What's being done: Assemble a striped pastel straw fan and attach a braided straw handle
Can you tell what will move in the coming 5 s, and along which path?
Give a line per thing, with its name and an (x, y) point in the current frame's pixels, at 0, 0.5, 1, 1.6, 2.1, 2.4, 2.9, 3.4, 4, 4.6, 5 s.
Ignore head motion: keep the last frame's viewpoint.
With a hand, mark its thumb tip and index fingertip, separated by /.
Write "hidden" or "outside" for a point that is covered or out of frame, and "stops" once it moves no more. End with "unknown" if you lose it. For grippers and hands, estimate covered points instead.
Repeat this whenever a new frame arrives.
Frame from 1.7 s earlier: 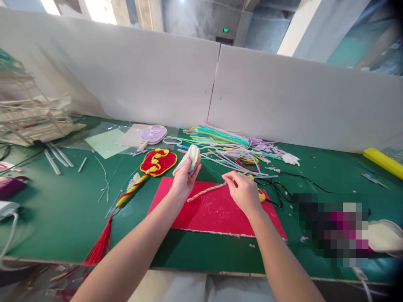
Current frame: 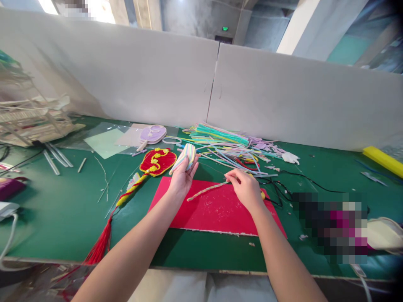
striped pastel fan head: (185, 157) (186, 155) (188, 155) (194, 157) (195, 157) stops
left hand: (188, 157)/(191, 154) (191, 157)/(191, 154) (195, 158)/(194, 154) (199, 160)/(200, 156) (201, 161)/(202, 158) (205, 162)/(205, 157) (193, 157)/(198, 153) (197, 159)/(196, 153) (200, 161)/(197, 153) (196, 159)/(193, 152) (195, 158)/(191, 150)
right hand: (229, 176)/(227, 179) (228, 176)/(227, 180) (226, 177)/(226, 180) (225, 177)/(222, 178) (224, 177)/(219, 177) (225, 177)/(220, 176) (225, 176)/(219, 175) (221, 178)/(217, 182) (223, 177)/(218, 176) (224, 177)/(218, 175) (223, 176)/(219, 179)

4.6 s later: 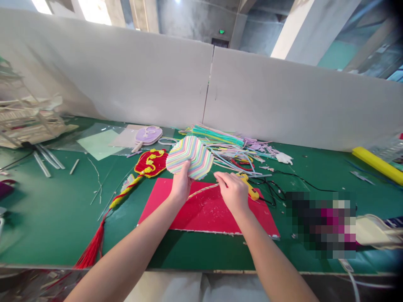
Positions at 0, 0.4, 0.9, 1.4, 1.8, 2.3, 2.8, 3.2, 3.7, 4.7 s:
striped pastel fan head: (190, 157) (192, 157) (189, 155) (192, 156) (189, 156) (190, 155) (191, 156) (192, 155) (190, 155) (202, 160)
left hand: (191, 160)/(188, 153) (189, 159)/(186, 151) (191, 159)/(185, 151) (192, 161)/(188, 152) (188, 159)/(185, 152) (191, 159)/(186, 149) (192, 160)/(186, 151) (193, 163)/(189, 154) (192, 162)/(186, 152) (193, 161)/(205, 157)
right hand: (219, 177)/(213, 176) (217, 177)/(214, 179) (217, 178)/(213, 179) (216, 178)/(212, 179) (217, 178)/(213, 178) (216, 177)/(212, 182) (218, 178)/(214, 178) (216, 178)/(214, 182) (218, 179)/(213, 178) (226, 175)/(219, 167)

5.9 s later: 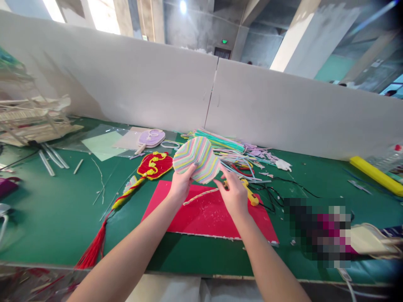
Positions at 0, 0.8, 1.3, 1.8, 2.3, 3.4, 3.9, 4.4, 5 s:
striped pastel fan head: (196, 159) (218, 164) (208, 165) (205, 166) (206, 155) (212, 147) stops
left hand: (197, 164)/(193, 154) (198, 165)/(204, 161) (205, 171)/(204, 165) (199, 169)/(200, 167) (204, 154)/(202, 154) (211, 145)/(208, 148) (211, 147)/(207, 146) stops
right hand: (218, 181)/(219, 167) (234, 174)/(240, 190) (228, 178)/(226, 177) (231, 177)/(231, 179) (235, 162)/(233, 165) (238, 146)/(237, 149) (237, 147)/(236, 150) (235, 148)/(234, 151) (234, 149)/(232, 150)

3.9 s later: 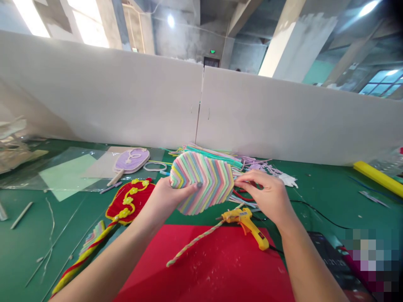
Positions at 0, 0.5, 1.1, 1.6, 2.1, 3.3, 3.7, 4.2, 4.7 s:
left hand: (201, 186)/(197, 180) (199, 185)/(195, 180) (198, 186)/(195, 180) (200, 185)/(196, 181) (198, 184)/(194, 179) (197, 183)/(192, 180) (196, 183)/(194, 178) (194, 180)/(190, 179) (197, 180)/(191, 174)
right hand: (238, 183)/(236, 186) (234, 183)/(234, 187) (234, 186)/(231, 185) (236, 184)/(233, 188) (238, 183)/(236, 187) (233, 182)/(228, 185) (230, 183)/(228, 183) (234, 182)/(232, 186) (236, 182)/(240, 188)

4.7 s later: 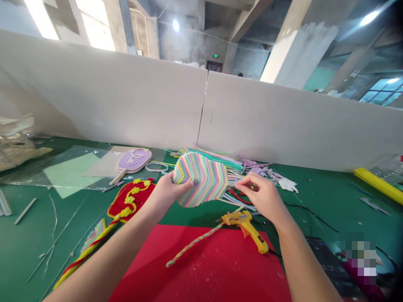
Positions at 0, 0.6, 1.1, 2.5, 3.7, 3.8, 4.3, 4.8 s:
striped pastel fan head: (200, 179) (199, 177) (199, 176) (198, 178) (197, 178) (197, 178) (198, 181) (199, 189)
left hand: (200, 181)/(194, 176) (196, 178)/(192, 173) (196, 177)/(192, 173) (192, 175)/(191, 175) (190, 174)/(190, 171) (192, 177)/(190, 172) stops
right hand: (238, 184)/(241, 191) (237, 185)/(243, 193) (236, 187)/(241, 193) (229, 186)/(233, 193) (227, 187)/(225, 191) (226, 188)/(225, 192) (226, 192)/(227, 195) (221, 194)/(222, 202)

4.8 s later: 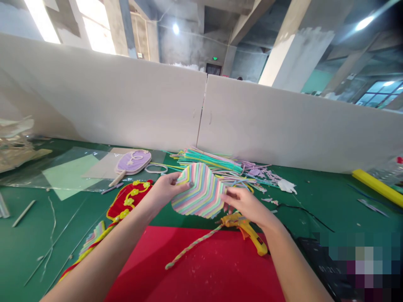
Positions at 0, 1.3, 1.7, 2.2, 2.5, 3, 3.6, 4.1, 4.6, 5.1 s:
striped pastel fan head: (198, 190) (212, 192) (210, 193) (170, 165) (180, 171) (183, 159) (177, 161) (173, 162) (171, 159) (175, 158)
left hand: (192, 181)/(193, 177) (207, 191)/(207, 187) (208, 194)/(206, 189) (172, 169)/(172, 164) (181, 174)/(181, 170) (184, 164)/(186, 158) (185, 169)/(182, 158) (183, 170)/(180, 162) (182, 169)/(178, 160) (183, 169)/(178, 158)
right hand: (220, 196)/(221, 204) (217, 188)/(216, 179) (218, 186)/(214, 181) (268, 205)/(266, 207) (254, 220)/(254, 222) (259, 171)/(252, 170) (234, 183)/(222, 182) (227, 189)/(223, 199) (225, 190)/(216, 188) (227, 188)/(227, 196)

